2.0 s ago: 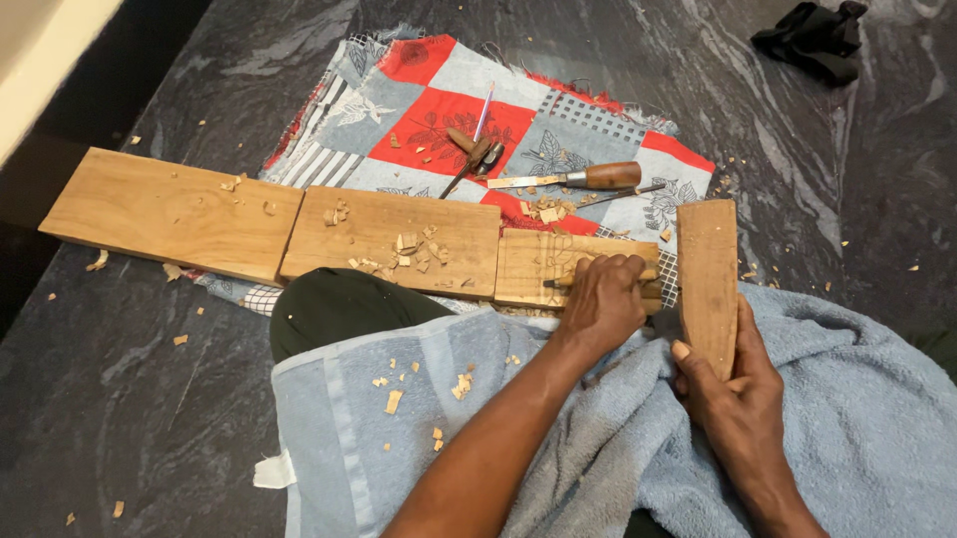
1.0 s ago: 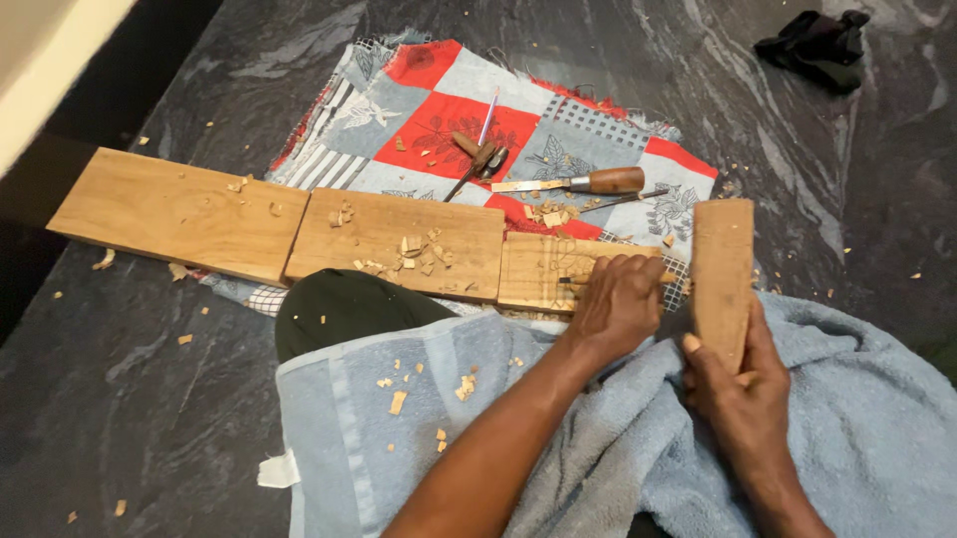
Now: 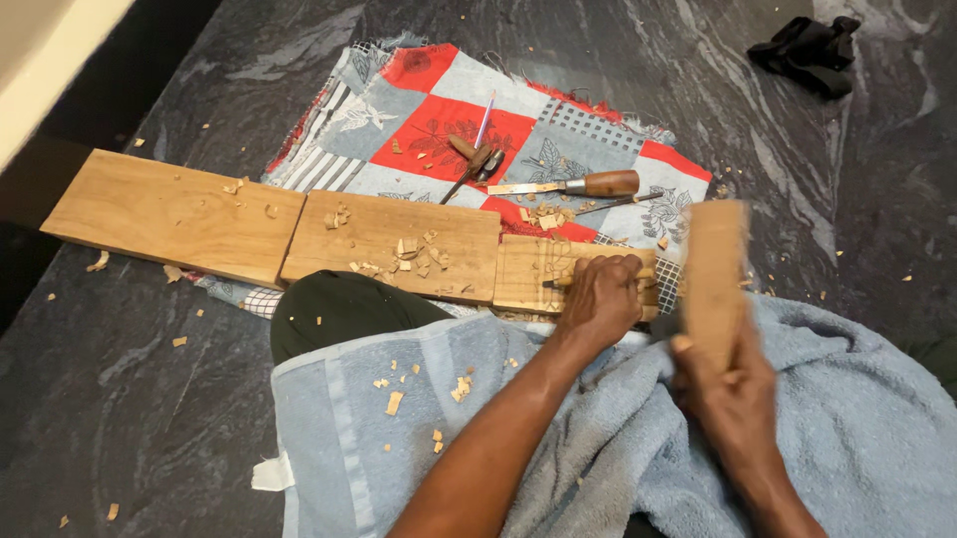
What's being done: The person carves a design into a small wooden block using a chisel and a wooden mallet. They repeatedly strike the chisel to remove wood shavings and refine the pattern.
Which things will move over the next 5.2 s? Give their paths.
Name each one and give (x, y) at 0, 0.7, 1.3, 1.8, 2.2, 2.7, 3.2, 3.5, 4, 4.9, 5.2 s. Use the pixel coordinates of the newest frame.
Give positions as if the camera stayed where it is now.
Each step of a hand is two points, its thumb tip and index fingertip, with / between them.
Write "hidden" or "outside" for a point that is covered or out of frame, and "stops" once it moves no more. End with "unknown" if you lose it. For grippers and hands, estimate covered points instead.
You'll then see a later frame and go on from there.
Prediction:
flat wooden mallet: (715, 285) (728, 281) (718, 278) (712, 278) (694, 280) (723, 268) (794, 243) (744, 259) (736, 260) (739, 255) (758, 245)
left hand: (628, 279)/(634, 278) (633, 281)/(641, 278) (630, 276)/(639, 273) (629, 275)/(636, 274) (626, 270)/(633, 270) (619, 266)/(625, 265) (627, 262)/(633, 261) (646, 285)/(648, 279) (628, 274)/(633, 271) (622, 271)/(628, 266) (615, 266)/(624, 262)
right hand: (671, 345)/(708, 294) (687, 337)/(721, 287) (683, 341)/(744, 285) (679, 337)/(729, 280) (671, 340)/(722, 285) (686, 334)/(751, 277) (719, 309)/(820, 262) (695, 319)/(753, 265) (691, 321)/(751, 264) (689, 323)/(763, 268) (692, 321)/(776, 264)

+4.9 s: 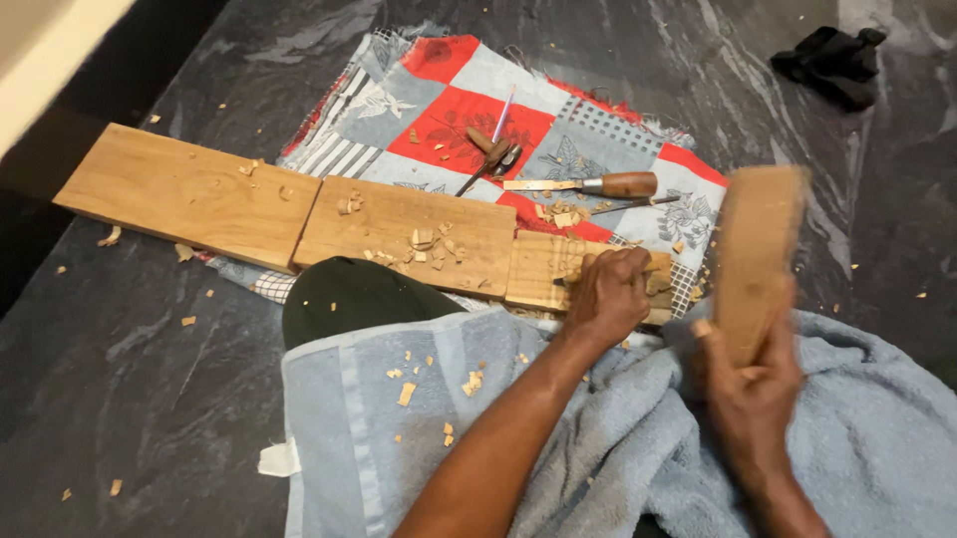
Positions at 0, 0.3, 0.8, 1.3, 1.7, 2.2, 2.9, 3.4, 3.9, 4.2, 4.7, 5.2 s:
flat wooden mallet: (757, 263) (778, 254) (771, 268) (755, 267) (716, 282) (812, 258) (760, 273) (743, 274) (781, 276) (749, 276) (687, 289) (743, 280)
small carving chisel: (606, 275) (602, 269) (621, 287) (610, 282) (610, 281) (606, 279) (621, 289) (612, 290) (610, 289) (609, 284) (602, 281) (618, 295)
left hand: (634, 274)/(641, 269) (628, 268)/(637, 265) (658, 295)/(666, 291) (640, 281)/(649, 281) (640, 280)/(651, 274) (632, 271)/(640, 273) (661, 298)/(667, 293) (643, 287)/(648, 289) (639, 283)/(646, 283) (638, 283)/(643, 282) (631, 280)/(638, 277) (653, 304)/(661, 295)
right hand: (702, 329)/(780, 277) (706, 327)/(795, 274) (722, 326)/(788, 278) (709, 327)/(776, 272) (692, 347)/(761, 291) (716, 335)/(800, 283) (717, 332)/(774, 280) (707, 333)/(763, 279) (711, 344)/(789, 287) (687, 354)/(758, 296) (685, 353)/(754, 290) (701, 343)/(767, 282)

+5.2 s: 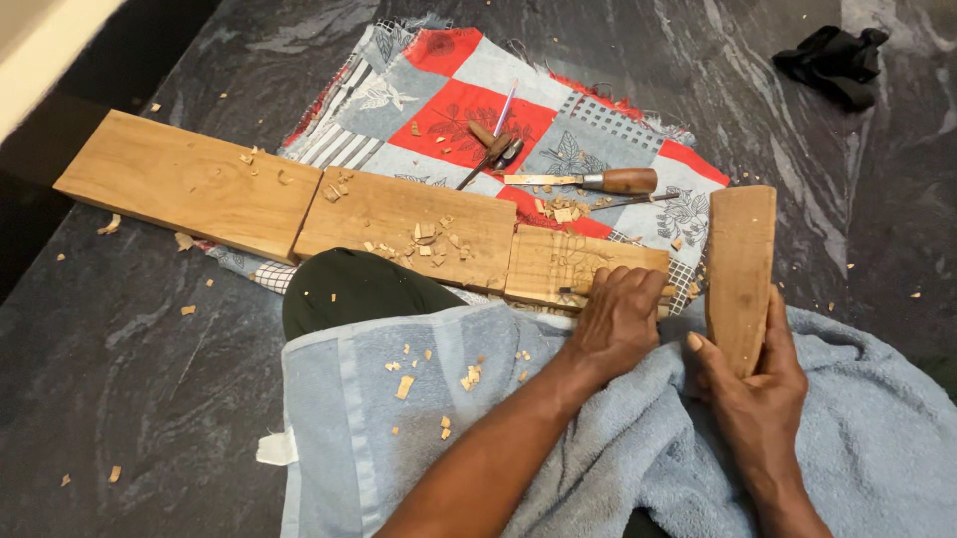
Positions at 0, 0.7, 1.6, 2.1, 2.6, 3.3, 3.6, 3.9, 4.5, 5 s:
flat wooden mallet: (740, 278) (741, 278) (752, 279) (748, 280) (748, 280) (766, 289) (752, 290) (737, 292) stops
left hand: (650, 301)/(658, 292) (644, 291)/(647, 290) (643, 289)/(650, 284) (635, 289)/(644, 287) (639, 289)/(646, 287) (635, 286)/(641, 284) (651, 298)/(658, 297) (643, 292)/(648, 294) stops
right hand: (696, 340)/(763, 281) (696, 339)/(762, 281) (704, 342)/(778, 285) (702, 342)/(772, 283) (702, 344)/(770, 283) (704, 354)/(775, 303) (702, 352)/(773, 294) (694, 352)/(762, 297) stops

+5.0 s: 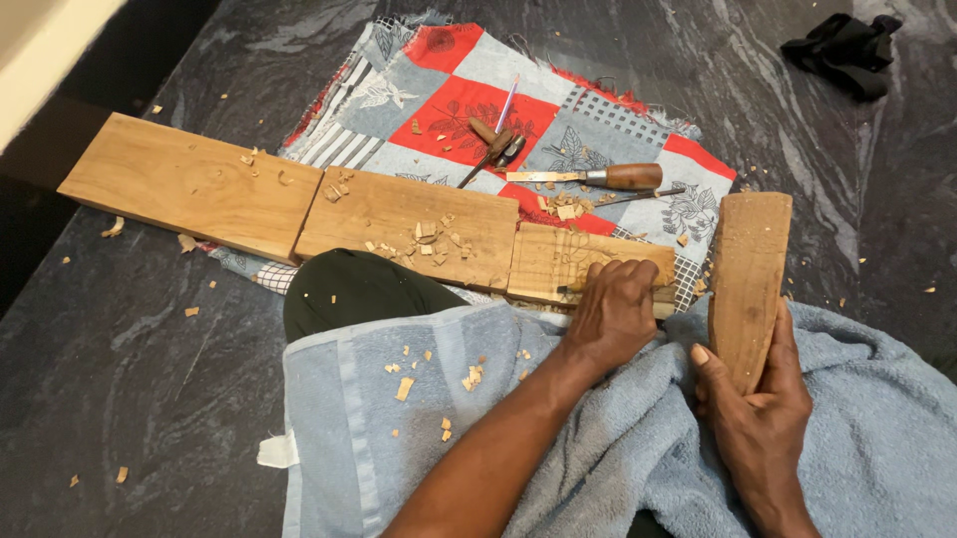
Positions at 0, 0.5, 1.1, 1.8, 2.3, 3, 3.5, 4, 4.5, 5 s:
flat wooden mallet: (748, 290) (696, 295) (696, 286) (740, 280) (751, 281) (748, 285) (770, 286) (738, 285) (787, 290) (742, 292)
left hand: (642, 288)/(650, 284) (640, 286)/(648, 287) (630, 279)/(639, 277) (650, 300)/(667, 278) (639, 295)/(647, 297) (630, 288)/(638, 285) (652, 308)/(662, 304) (638, 300)/(646, 293) (634, 295)/(641, 295) (626, 298)/(635, 298)
right hand: (700, 352)/(770, 295) (685, 364)/(754, 303) (688, 351)/(756, 284) (702, 343)/(767, 285) (709, 341)/(787, 284) (680, 359)/(747, 294) (720, 348)/(796, 296) (703, 350)/(772, 289) (718, 354)/(815, 302) (688, 362)/(777, 304)

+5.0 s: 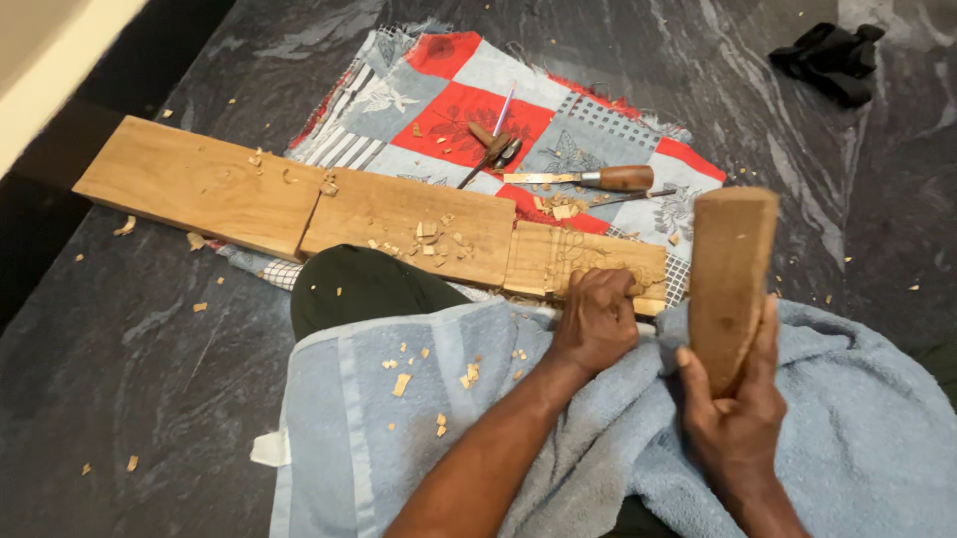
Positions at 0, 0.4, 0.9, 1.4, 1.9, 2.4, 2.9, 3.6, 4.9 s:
flat wooden mallet: (730, 287) (753, 282) (776, 279) (737, 274) (750, 274) (741, 276) (737, 275) (727, 263) (727, 269)
small carving chisel: (595, 293) (609, 290) (598, 278) (614, 279) (603, 276) (608, 282) (604, 277) (601, 275) (610, 268)
left hand: (619, 295)/(628, 295) (643, 294)/(648, 288) (624, 279)/(632, 276) (638, 289)/(642, 285) (631, 278)/(637, 271) (637, 281)/(644, 279) (630, 275)/(639, 272) (630, 272)/(637, 268) (651, 256)/(650, 262)
right hand: (679, 355)/(762, 298) (711, 338)/(778, 286) (713, 342)/(806, 300) (696, 339)/(772, 283) (707, 338)/(788, 286) (700, 337)/(776, 283) (698, 339)/(775, 284) (694, 322)/(766, 266) (702, 330)/(762, 276)

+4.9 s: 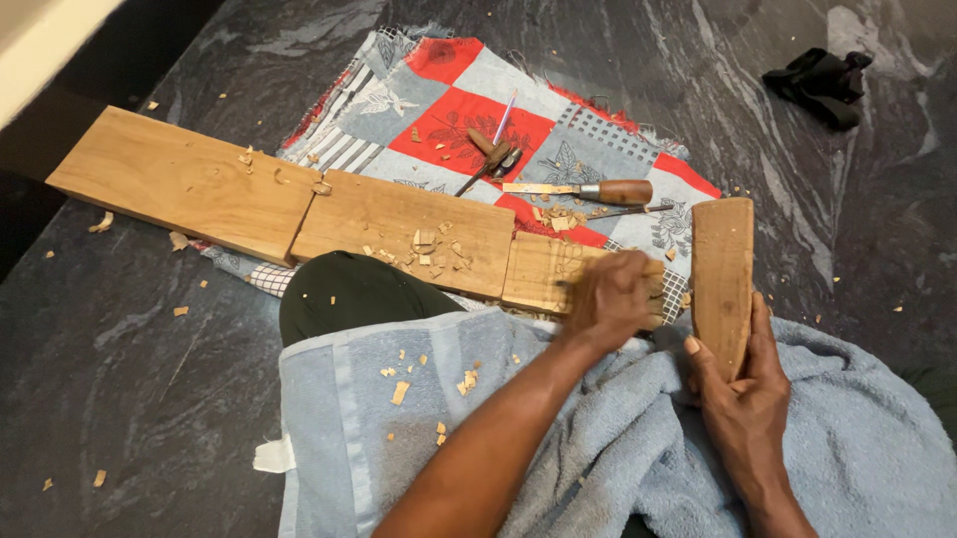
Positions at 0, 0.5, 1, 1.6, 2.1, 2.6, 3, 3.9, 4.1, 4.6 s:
small carving chisel: (606, 281) (604, 276) (604, 276) (602, 283) (603, 275) (603, 273) (600, 271) (603, 272) (603, 271) (602, 255)
left hand: (647, 270)/(646, 276) (642, 276)/(646, 273) (640, 275)/(645, 272) (628, 291)/(637, 289) (631, 275)/(641, 272) (633, 266)/(636, 274) (628, 265)/(635, 270) (637, 275)/(641, 268) (638, 273)/(639, 268) (631, 248)/(634, 251)
right hand: (697, 346)/(756, 294) (700, 341)/(764, 292) (699, 344)/(758, 292) (700, 343)/(767, 292) (684, 339)/(751, 286) (681, 337)/(743, 284) (680, 336)/(751, 282) (689, 331)/(736, 278) stops

